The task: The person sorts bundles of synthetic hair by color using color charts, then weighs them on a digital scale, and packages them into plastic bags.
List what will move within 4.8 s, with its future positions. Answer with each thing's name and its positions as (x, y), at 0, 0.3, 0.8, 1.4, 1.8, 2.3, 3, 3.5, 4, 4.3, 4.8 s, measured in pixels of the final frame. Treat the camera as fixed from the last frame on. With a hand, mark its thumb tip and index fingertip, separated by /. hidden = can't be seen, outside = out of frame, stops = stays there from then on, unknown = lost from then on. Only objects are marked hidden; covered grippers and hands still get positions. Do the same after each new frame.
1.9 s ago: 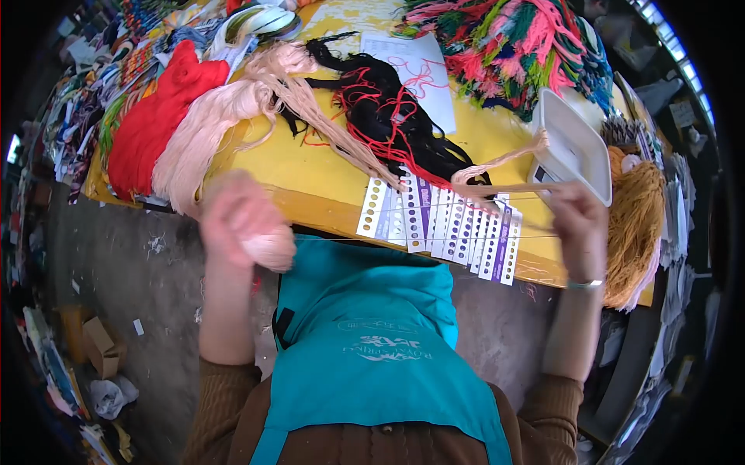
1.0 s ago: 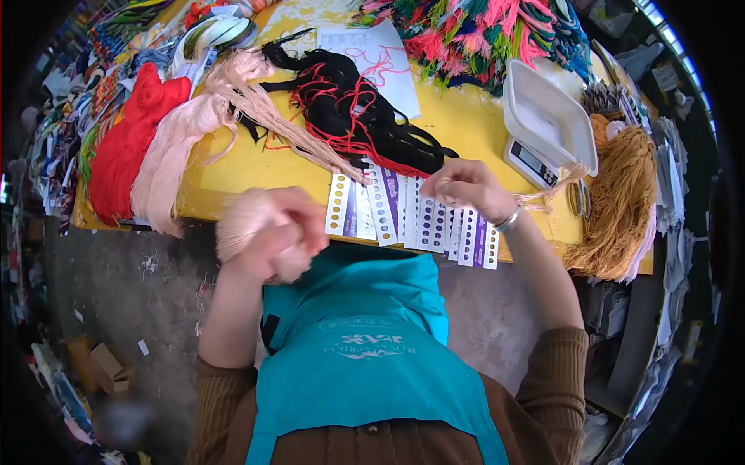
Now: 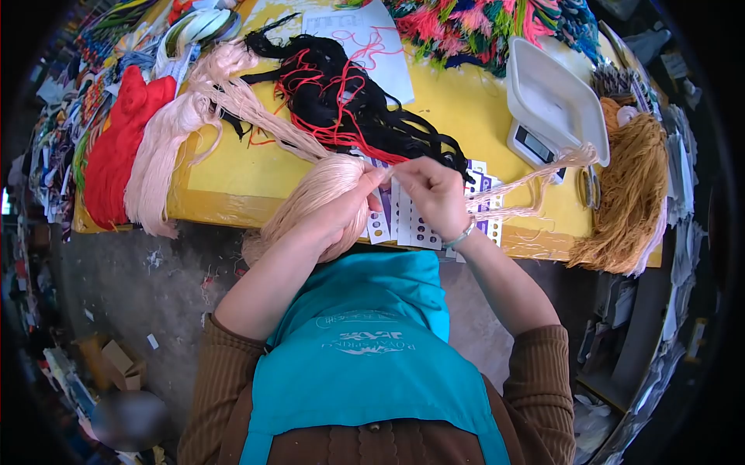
large pale pink thread skein: (320, 195) (324, 191) (329, 187) (325, 190) (326, 185) (310, 183) (303, 184) (306, 183) (318, 187) (319, 179) (329, 172)
thin pale pink thread bundle: (518, 188) (519, 187) (518, 189) (515, 191) (513, 190) (511, 189) (499, 192) (500, 191) (500, 192) (501, 191) (494, 194)
white and purple thread card with holes: (378, 219) (378, 219) (396, 209) (388, 212) (392, 212) (386, 214) stops
left hand: (386, 172)/(385, 178) (385, 171)/(389, 171) (387, 181)/(385, 175) (382, 181)/(381, 173) (382, 177)/(385, 188) (355, 183)/(349, 190) (354, 167)/(354, 184) (360, 165)/(360, 184) (381, 184)/(386, 198) (375, 166)/(378, 189) (372, 173)/(373, 179)
right hand: (402, 176)/(400, 171) (406, 167)/(407, 166) (407, 167)/(406, 166) (395, 178)/(398, 176) (397, 180)/(399, 174) (389, 183)/(393, 174) (386, 182)/(392, 175) (376, 183)/(391, 176) (376, 183)/(392, 173) (380, 163)/(390, 168) (380, 167)/(386, 169)

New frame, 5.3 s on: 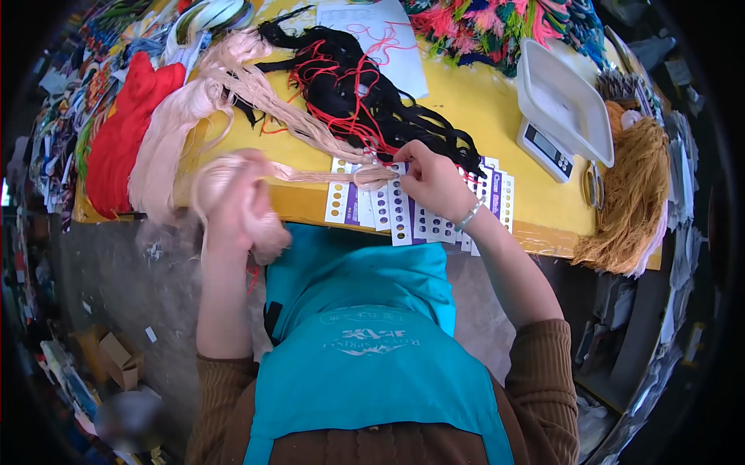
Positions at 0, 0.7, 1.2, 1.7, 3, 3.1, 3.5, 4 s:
large pale pink thread skein: (227, 192) (298, 185) (220, 172) (180, 149) (213, 195) (212, 196) (203, 194) (195, 189)
thin pale pink thread bundle: (314, 176) (368, 177) (315, 184) (312, 100) (311, 94) stops
left hand: (250, 167)/(256, 162) (344, 165)/(345, 170) (255, 166)/(260, 166) (167, 37)/(180, 30) (255, 196)/(274, 158) (253, 201)/(270, 161) (249, 184)/(261, 147) (224, 194)/(257, 165)
right hand: (404, 181)/(403, 166) (409, 165)/(410, 164) (389, 183)/(396, 166) (388, 181)/(397, 166) (293, 179)/(296, 180) (290, 184)/(292, 187) (276, 184)/(274, 189) (270, 176)/(271, 192)

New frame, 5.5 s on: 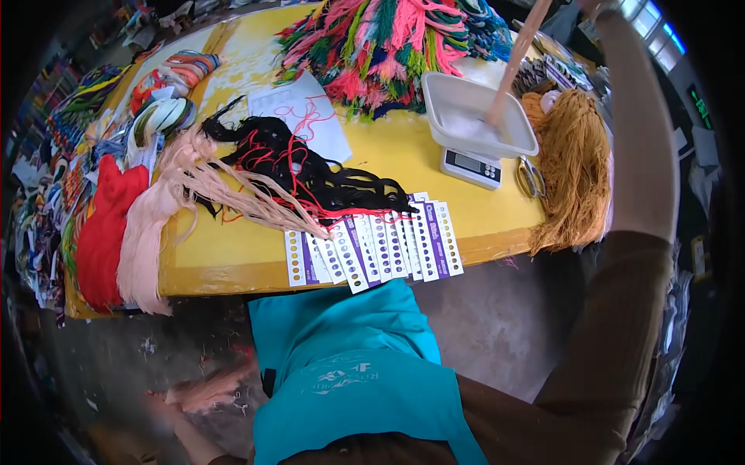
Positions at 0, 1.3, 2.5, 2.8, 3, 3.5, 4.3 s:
large pale pink thread skein: hidden (227, 323) (232, 289) (291, 270) (301, 265) (299, 252) (309, 251)
thin pale pink thread bundle: hidden (482, 124) (446, 163) (434, 177) (438, 176) (444, 173) (449, 173)

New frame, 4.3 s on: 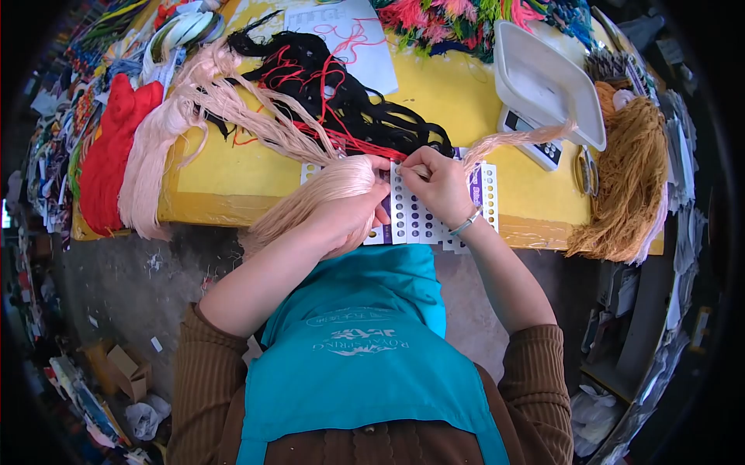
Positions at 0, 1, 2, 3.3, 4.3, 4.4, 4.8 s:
large pale pink thread skein: (326, 192) (290, 185) (298, 183) (220, 228) (271, 176) (247, 166) (187, 175)
thin pale pink thread bundle: (512, 138) (507, 147) (506, 149) (282, 181) (346, 177) (325, 173) (282, 125)
white and purple thread card with holes: (400, 207) (391, 214) stops
left hand: (391, 183)/(392, 171) (340, 179)/(342, 178) (355, 170)/(356, 185) (205, 172)/(215, 164) (306, 170)/(307, 167) (276, 160)/(286, 158) (186, 82)/(199, 76)
right hand: (407, 171)/(409, 169) (391, 180)/(396, 175) (377, 181)/(393, 174) (384, 185)/(389, 167) (396, 183)/(397, 176) (387, 185)/(390, 175) (375, 192)/(385, 169)

